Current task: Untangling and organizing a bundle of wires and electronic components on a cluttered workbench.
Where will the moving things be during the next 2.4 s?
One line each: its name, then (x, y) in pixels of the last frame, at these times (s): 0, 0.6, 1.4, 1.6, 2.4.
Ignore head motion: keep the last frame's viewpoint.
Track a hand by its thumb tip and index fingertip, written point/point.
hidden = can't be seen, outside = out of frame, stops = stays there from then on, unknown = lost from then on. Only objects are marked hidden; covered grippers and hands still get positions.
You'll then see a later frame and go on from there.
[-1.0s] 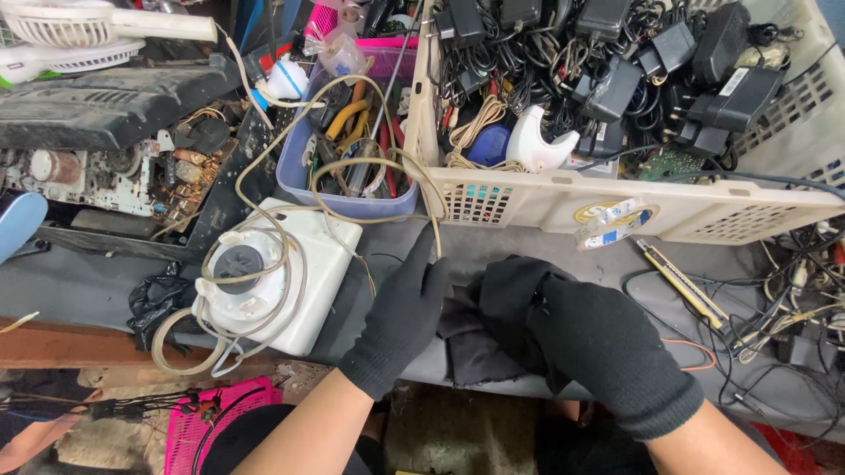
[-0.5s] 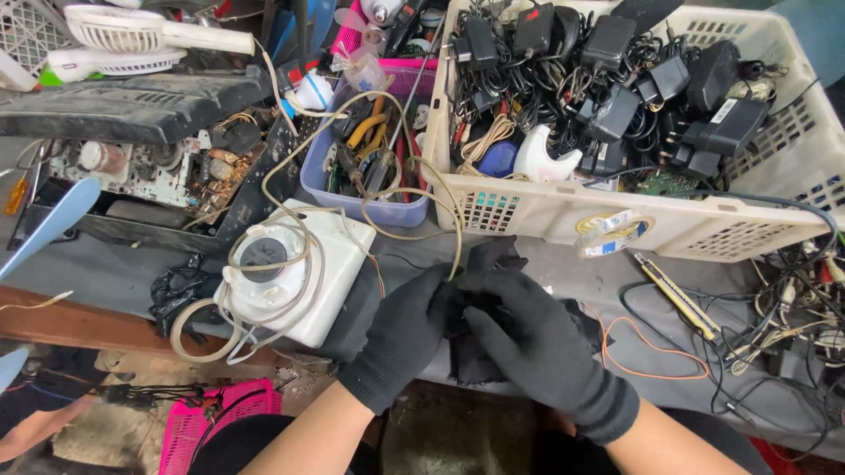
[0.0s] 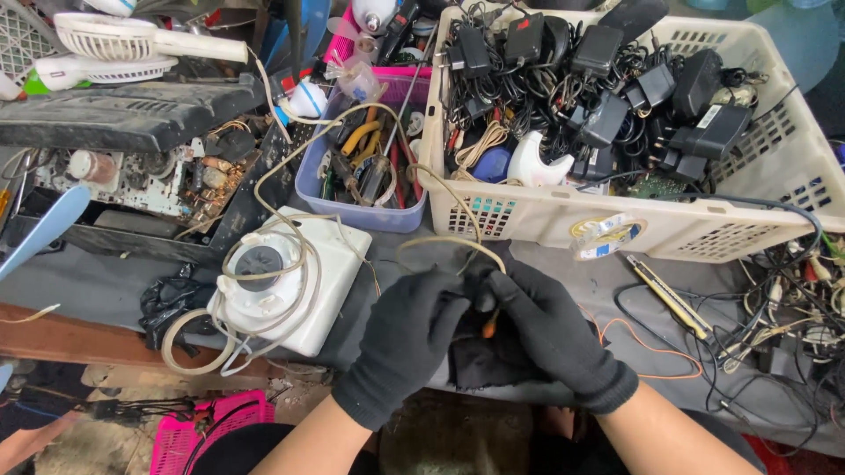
beige power cord: (470, 222) (475, 218) (469, 214) (469, 217) (449, 214)
black cloth: (488, 336) (498, 323) (494, 318) (497, 307) (487, 321)
left hand: (465, 297)/(459, 273) (495, 298)/(495, 300) (503, 304)/(504, 290) (506, 322)/(503, 296) (462, 301)/(456, 284)
right hand: (490, 270)/(470, 270) (504, 256)/(476, 264) (536, 243)/(507, 253) (545, 238)/(517, 255) (460, 291)/(470, 309)

